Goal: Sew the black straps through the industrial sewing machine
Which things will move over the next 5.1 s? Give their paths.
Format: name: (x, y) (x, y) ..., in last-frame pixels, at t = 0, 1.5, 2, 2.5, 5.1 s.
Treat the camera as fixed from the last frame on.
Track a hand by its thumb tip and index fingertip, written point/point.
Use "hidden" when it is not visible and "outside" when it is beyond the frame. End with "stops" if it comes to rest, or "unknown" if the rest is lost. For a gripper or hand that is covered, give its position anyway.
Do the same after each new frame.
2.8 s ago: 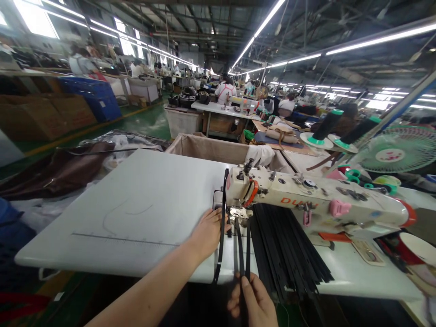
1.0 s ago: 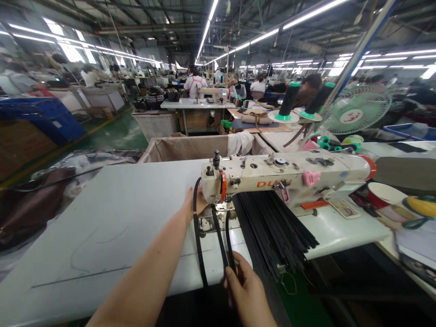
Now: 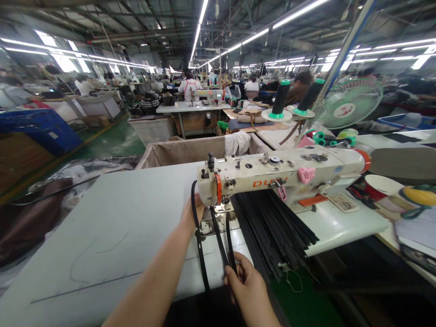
bunch of black straps: (229, 254) hidden hidden (234, 249) (221, 242)

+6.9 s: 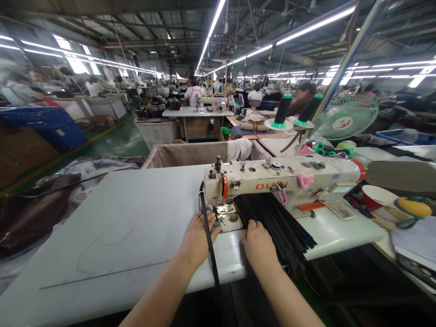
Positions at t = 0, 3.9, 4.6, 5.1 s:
left hand: (217, 226)/(217, 218) (216, 227)/(218, 219) (215, 225)/(216, 216) (214, 199)/(215, 194)

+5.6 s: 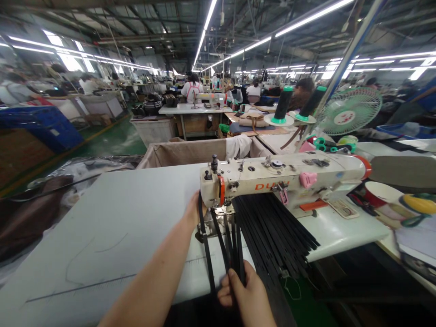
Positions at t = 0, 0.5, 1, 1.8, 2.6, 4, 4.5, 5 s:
bunch of black straps: (235, 256) (237, 255) (237, 259) (244, 263) (244, 263) (231, 255) stops
right hand: (226, 263)/(231, 266) (225, 262)/(231, 266) (235, 269)/(230, 275) (241, 283)/(238, 284) (239, 280)/(237, 286) (225, 266)/(226, 271) (224, 260)/(226, 268) (224, 260)/(227, 267)

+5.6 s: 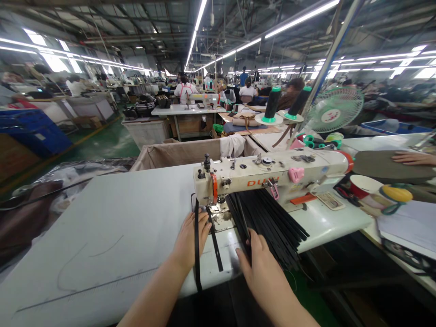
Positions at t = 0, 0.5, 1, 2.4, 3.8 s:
bunch of black straps: (242, 227) (239, 208) (235, 209) (228, 211) (228, 212)
left hand: (208, 224)/(210, 216) (207, 222)/(210, 215) (208, 222)/(210, 215) (195, 210)/(203, 222) (207, 220)/(212, 220)
right hand: (241, 247)/(246, 231) (246, 219)/(244, 208) (244, 219)/(244, 208) (239, 219)/(243, 214) (245, 215)/(241, 216)

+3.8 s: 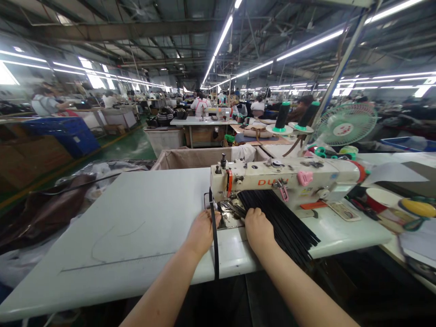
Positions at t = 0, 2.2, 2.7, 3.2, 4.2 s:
long black strap chain: (215, 236) (213, 239) (211, 240) (210, 236) (205, 235)
bunch of black straps: (238, 212) hidden (247, 250) (245, 244) (246, 242)
left hand: (219, 216)/(223, 218) (212, 219)/(220, 211) (215, 201)/(217, 197) (219, 196)/(219, 195) (212, 201)/(215, 201)

